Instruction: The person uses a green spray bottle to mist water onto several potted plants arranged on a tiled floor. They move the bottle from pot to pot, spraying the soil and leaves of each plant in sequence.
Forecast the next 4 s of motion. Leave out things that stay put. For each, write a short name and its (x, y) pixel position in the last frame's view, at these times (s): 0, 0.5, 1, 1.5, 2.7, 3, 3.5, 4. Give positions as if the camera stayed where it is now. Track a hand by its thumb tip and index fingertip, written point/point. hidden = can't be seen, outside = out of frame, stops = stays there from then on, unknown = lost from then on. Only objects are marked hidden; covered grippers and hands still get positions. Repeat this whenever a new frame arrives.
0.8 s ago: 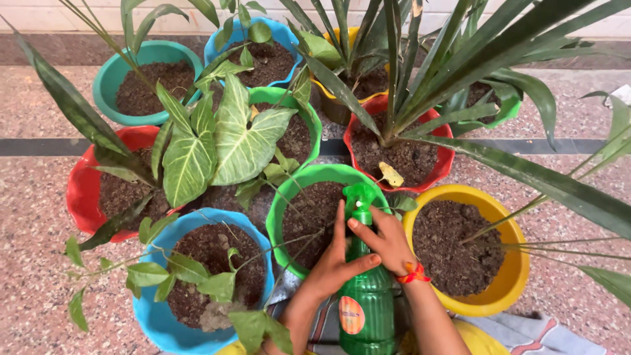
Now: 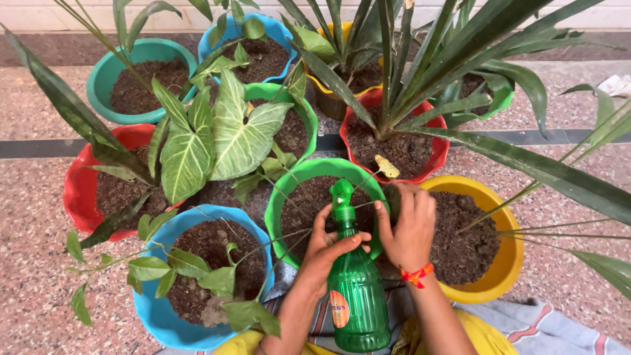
green spray bottle: (356, 271) (368, 272) (365, 279) (363, 277) (389, 273) (391, 273) (391, 274) (386, 274)
left hand: (355, 238)/(338, 205) (362, 233)/(353, 207) (368, 234)/(365, 218) (352, 222)/(355, 218) (350, 224)/(345, 208) (358, 229)/(348, 211) (368, 234)/(357, 233) (366, 232)/(354, 231)
right hand: (379, 205)/(397, 183) (385, 216)/(394, 192) (386, 213)/(395, 194) (387, 211)/(396, 196) (382, 225)/(362, 223) (380, 223)/(362, 223) (382, 222)/(365, 219) (377, 222)/(365, 219)

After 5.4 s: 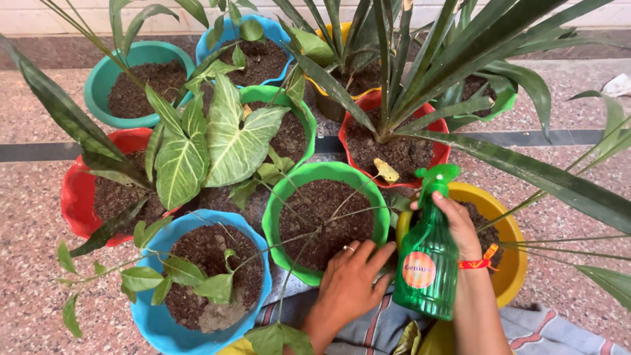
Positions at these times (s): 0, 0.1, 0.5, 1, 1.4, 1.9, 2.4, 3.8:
green spray bottle: (430, 247) (427, 247) (424, 244) (418, 244) (417, 242) (417, 240) (418, 238) (344, 296)
left hand: (388, 277)/(391, 243) (385, 279)/(391, 245) (378, 283)/(387, 244) (371, 281)/(383, 241) (369, 285)/(382, 240) (373, 287)/(381, 238) (393, 305)/(383, 235) (355, 270)/(334, 215)
right hand: (436, 193)/(420, 194) (431, 194)/(417, 196) (433, 190)/(415, 195) (430, 193)/(414, 188) (429, 190)/(415, 190) (429, 188)/(413, 192) (433, 190)/(417, 189) (365, 225)/(356, 216)

